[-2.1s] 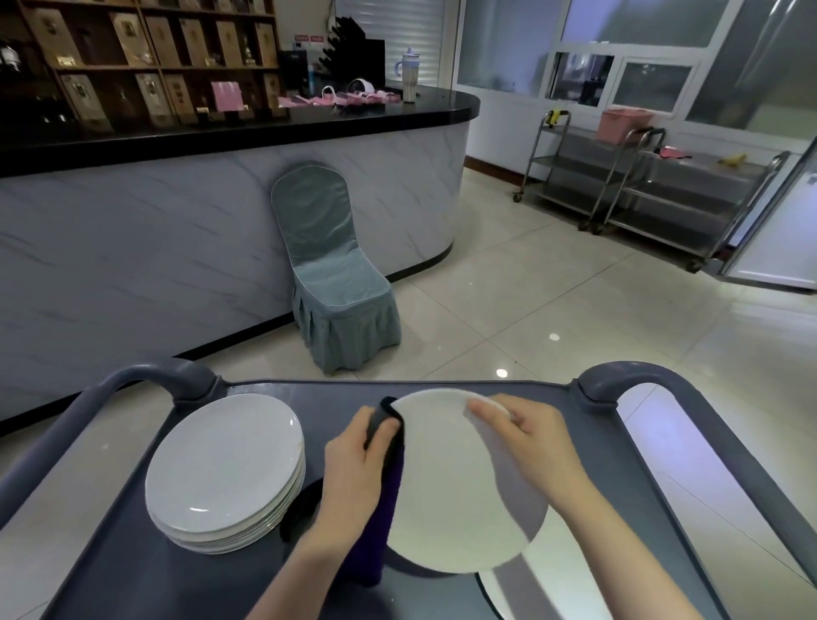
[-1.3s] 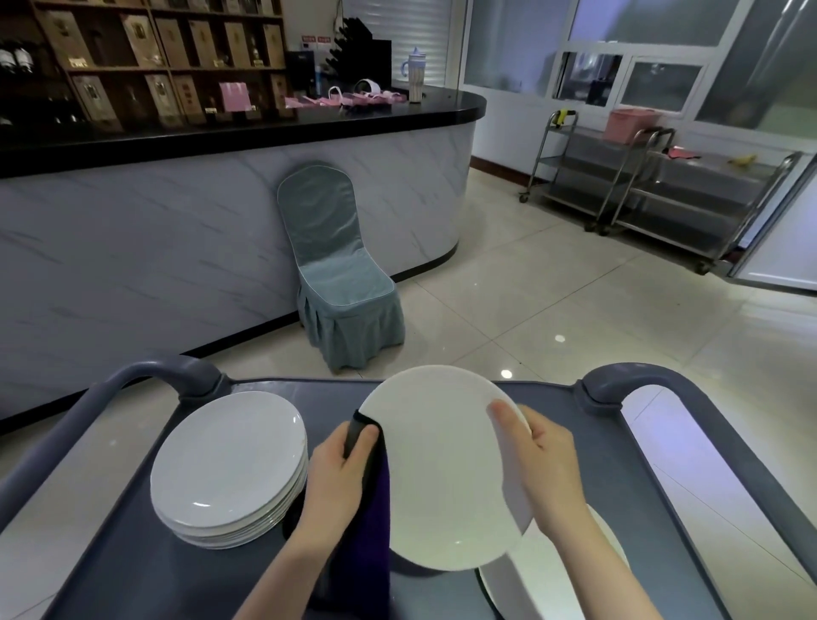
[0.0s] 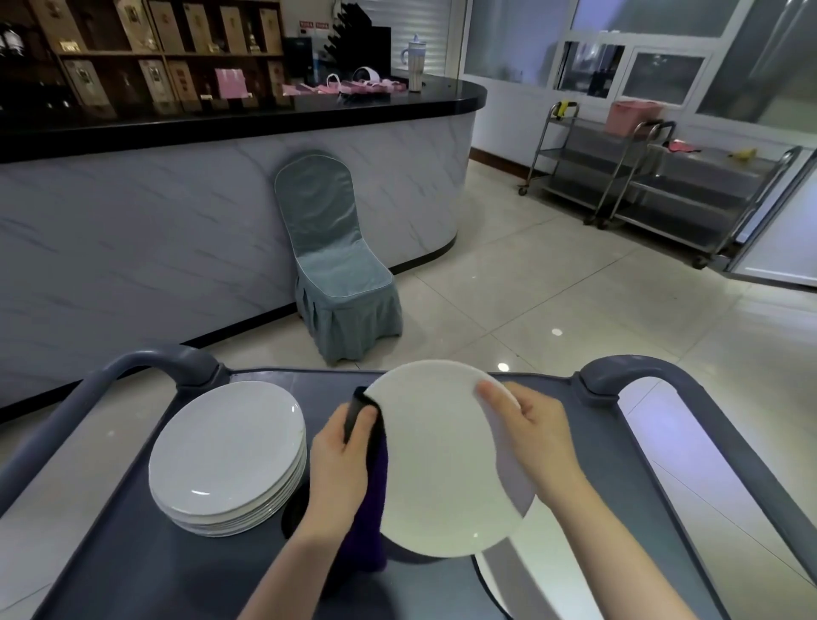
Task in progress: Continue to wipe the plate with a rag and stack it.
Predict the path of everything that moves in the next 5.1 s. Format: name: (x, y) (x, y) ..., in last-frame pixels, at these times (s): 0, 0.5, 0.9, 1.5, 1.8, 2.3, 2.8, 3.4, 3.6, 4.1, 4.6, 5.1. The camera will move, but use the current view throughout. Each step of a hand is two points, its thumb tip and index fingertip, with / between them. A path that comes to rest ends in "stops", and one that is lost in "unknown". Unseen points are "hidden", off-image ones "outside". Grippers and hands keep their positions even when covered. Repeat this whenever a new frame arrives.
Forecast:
white round plate: (447, 458) (447, 463) (418, 406) (434, 407) (409, 395) (416, 412) (432, 428) (440, 444) (442, 458) (457, 447) (451, 448) (443, 437)
dark grey and purple rag: (363, 505) (360, 507) (367, 498) (387, 511) (365, 490) (368, 475) (372, 465) (368, 463) (360, 467) (357, 501) (350, 490) (349, 514)
left hand: (368, 410)/(383, 421) (380, 399)/(383, 415) (345, 402)/(359, 412) (368, 420)/(382, 430) (340, 402)/(357, 416) (360, 366)/(382, 381) (460, 446)/(451, 381) (430, 405)/(430, 356) (436, 420)/(436, 369) (403, 431)/(406, 375) (397, 438)/(400, 382) (387, 415)/(377, 370)
right hand: (480, 384)/(501, 424) (479, 386)/(508, 424) (489, 384)/(488, 393) (504, 386)/(484, 415) (465, 417)/(488, 376) (420, 464)/(407, 433) (471, 389)/(444, 395) (451, 407)/(433, 406) (454, 417)/(440, 395) (500, 411)/(483, 387) (493, 408)/(476, 385) (495, 401)/(478, 381)

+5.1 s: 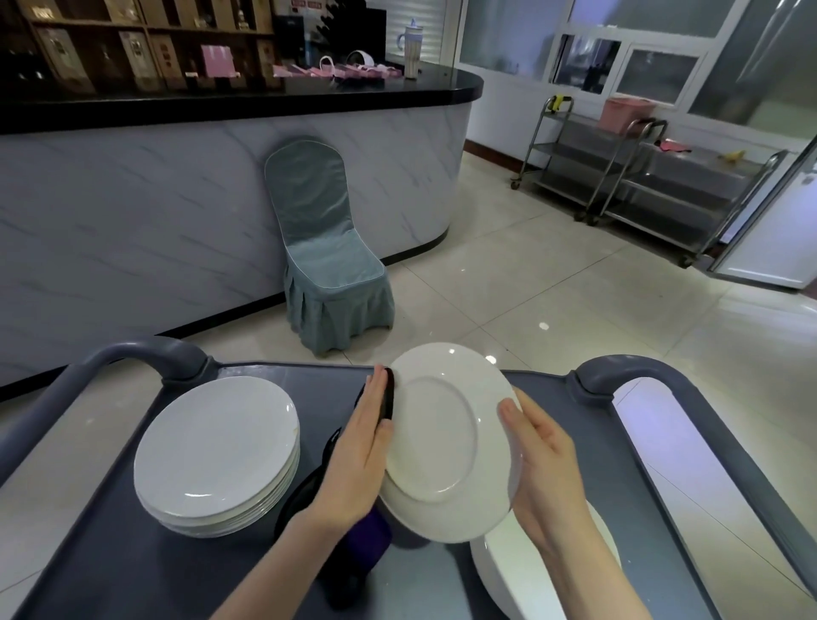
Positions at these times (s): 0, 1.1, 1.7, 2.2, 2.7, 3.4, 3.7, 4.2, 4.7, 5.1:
white round plate: (447, 441) (433, 433) (437, 449) (451, 428) (446, 434) (376, 440) (320, 435) (253, 433) (222, 444) (224, 444)
dark grey and purple rag: (347, 518) (358, 476) (350, 486) (344, 482) (343, 486) (342, 528) stops
left hand: (388, 416)/(378, 370) (442, 421)/(450, 366) (421, 420)/(414, 370) (430, 431)/(423, 383) (433, 422)/(419, 375) (324, 438)/(322, 416) (253, 457)/(256, 421) (176, 455)/(167, 427) (137, 467)/(140, 445) (141, 466)/(134, 446)
right hand: (501, 405)/(483, 383) (458, 424)/(450, 391) (464, 419)/(454, 395) (495, 403)/(482, 382) (485, 408)/(474, 384) (355, 489)/(335, 449) (376, 434)/(375, 406) (320, 448)/(317, 417) (287, 446)/(285, 419) (285, 439)/(294, 413)

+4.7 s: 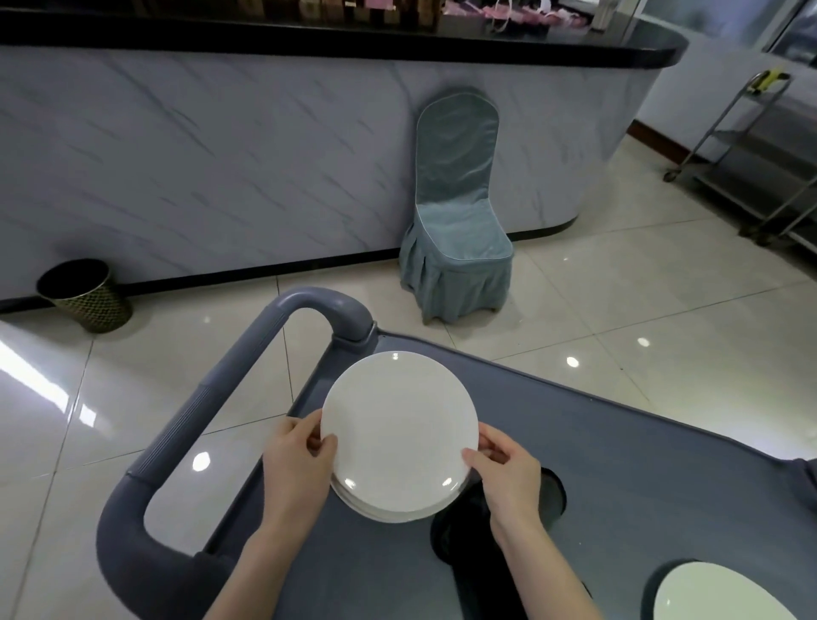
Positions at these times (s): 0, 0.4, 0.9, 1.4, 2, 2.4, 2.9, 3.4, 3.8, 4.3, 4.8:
white round plate: (721, 597) (721, 597) (721, 597) outside outside (650, 595) (632, 592) (650, 575) (651, 553) (656, 530) (666, 514)
dark grey and purple rag: (485, 543) (485, 543) (485, 543) (485, 543) (485, 543) (485, 543) (518, 563) (649, 574) (635, 570) (667, 587) (676, 588)
left hand: (329, 435)/(333, 413) (332, 435)/(325, 411) (519, 523)/(536, 515) outside outside/(672, 614) (617, 571)/(630, 567) (535, 493)/(543, 486) outside outside/(714, 591) outside/(711, 569) (676, 568)/(717, 518)
right hand: (466, 457)/(469, 427) (468, 450)/(479, 423) (615, 531)/(609, 514) outside outside outside outside/(760, 602) outside/(771, 588) (788, 611)/(785, 576) (807, 594)/(806, 557) outside/(816, 546)

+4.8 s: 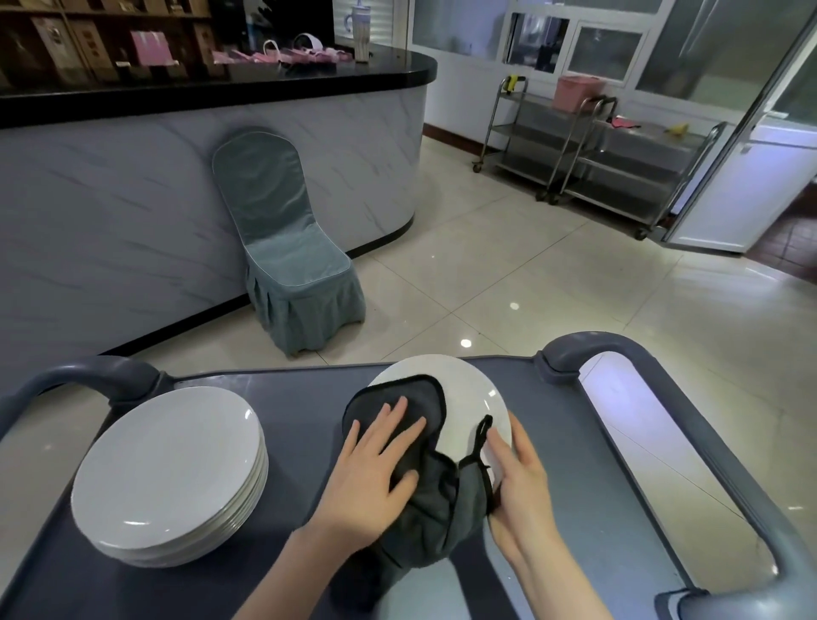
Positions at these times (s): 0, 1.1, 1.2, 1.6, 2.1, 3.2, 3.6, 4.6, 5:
white round plate: (440, 432) (435, 449) (446, 435) (418, 449) (421, 441) (432, 481) (435, 500) (422, 458) (444, 472)
dark grey and purple rag: (411, 483) (380, 488) (360, 475) (376, 482) (369, 487) (356, 487) (357, 504) (341, 505) (355, 523)
left hand: (413, 468)/(426, 415) (416, 440)/(411, 386) (401, 450)/(396, 399) (443, 471)/(447, 410) (446, 501)/(457, 442) (406, 401)/(399, 383) (408, 422)/(396, 430) (349, 408)/(354, 420) (364, 429)/(379, 435)
right hand: (487, 431)/(483, 405) (477, 440)/(476, 410) (497, 427)/(498, 396) (462, 448)/(457, 417) (472, 441)/(468, 413) (454, 439)/(446, 404) (449, 434)/(430, 413) (475, 418)/(490, 383) (482, 395)/(468, 394)

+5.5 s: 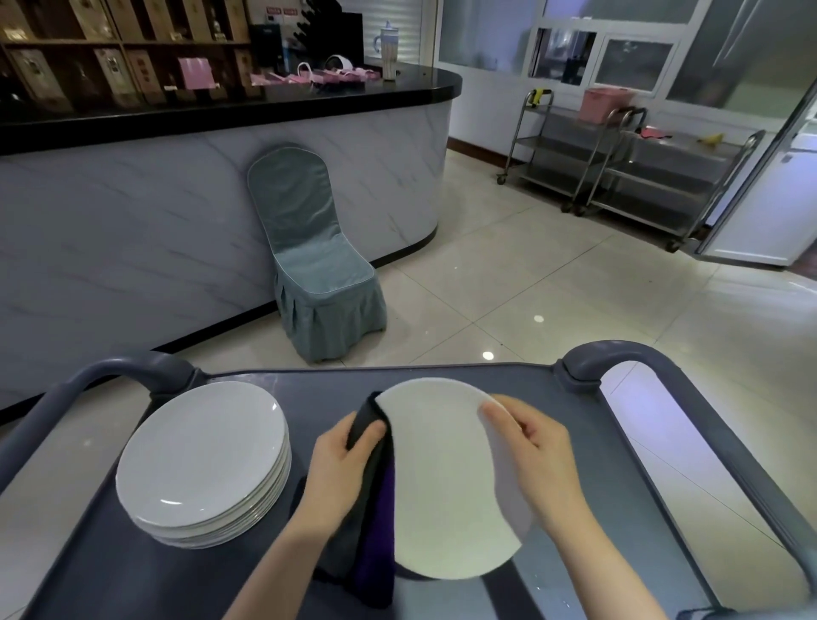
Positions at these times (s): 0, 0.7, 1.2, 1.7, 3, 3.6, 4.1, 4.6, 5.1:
white round plate: (447, 477) (437, 430) (449, 492) (445, 513) (430, 504) (423, 442) (419, 438) (417, 504) (389, 421)
dark grey and purple rag: (365, 509) (389, 505) (371, 491) (366, 522) (362, 482) (344, 483) (362, 512) (344, 481) (338, 502)
left hand: (381, 422)/(391, 426) (366, 409)/(379, 412) (413, 424)/(406, 435) (414, 433)/(410, 444) (411, 432)/(400, 444) (357, 404)/(366, 414) (351, 423)/(365, 426) (387, 429)/(381, 443) (321, 415)/(330, 423)
right hand: (485, 406)/(471, 405) (507, 408)/(498, 429) (456, 416)/(446, 424) (453, 430)/(439, 435) (426, 425)/(453, 446) (475, 418)/(471, 403) (480, 404)/(490, 446) (416, 426)/(443, 451) (449, 439)/(472, 395)

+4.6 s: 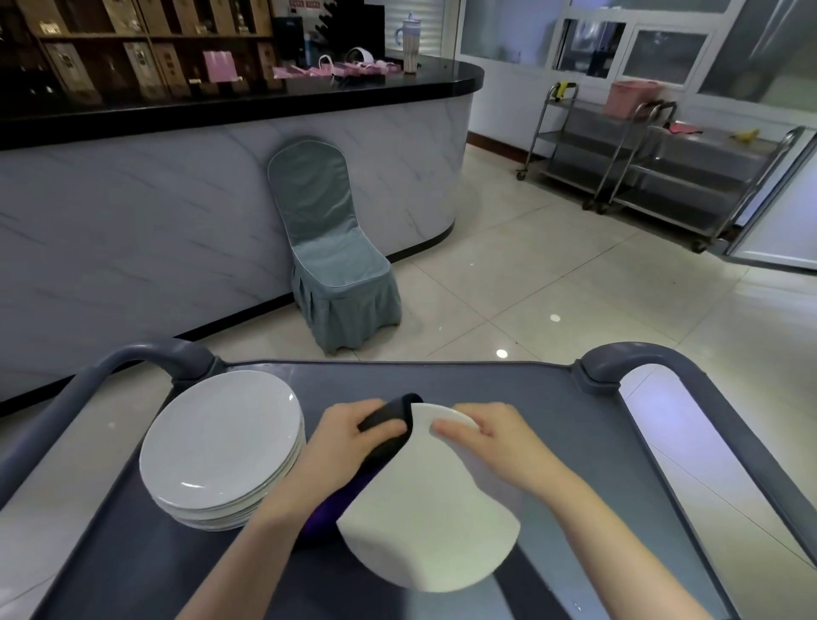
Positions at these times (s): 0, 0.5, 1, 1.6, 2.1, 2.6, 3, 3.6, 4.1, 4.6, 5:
white round plate: (430, 499) (403, 415) (413, 414) (433, 450) (440, 456) (456, 419) (457, 403) (455, 461) (449, 464) (460, 464) (457, 431)
dark grey and purple rag: (357, 473) (351, 492) (352, 466) (379, 482) (382, 485) (371, 482) (375, 489) (373, 487) (366, 490) (373, 492) (370, 529)
left hand: (401, 424)/(395, 436) (336, 407)/(345, 415) (361, 362)/(388, 376) (403, 385)/(396, 338) (410, 397)/(404, 348) (424, 486)/(433, 423) (444, 506)/(449, 429) (434, 437)/(439, 385) (424, 450)/(425, 400) (450, 460)/(449, 409) (401, 438)/(413, 425)
right hand: (431, 421)/(458, 447) (464, 436)/(488, 392) (411, 468)/(395, 430) (445, 409)/(431, 444) (469, 410)/(451, 384) (513, 392)/(514, 361) (512, 390)/(515, 354) (484, 434)/(481, 398) (485, 433)/(482, 398) (494, 439)/(490, 405) (483, 427)/(473, 384)

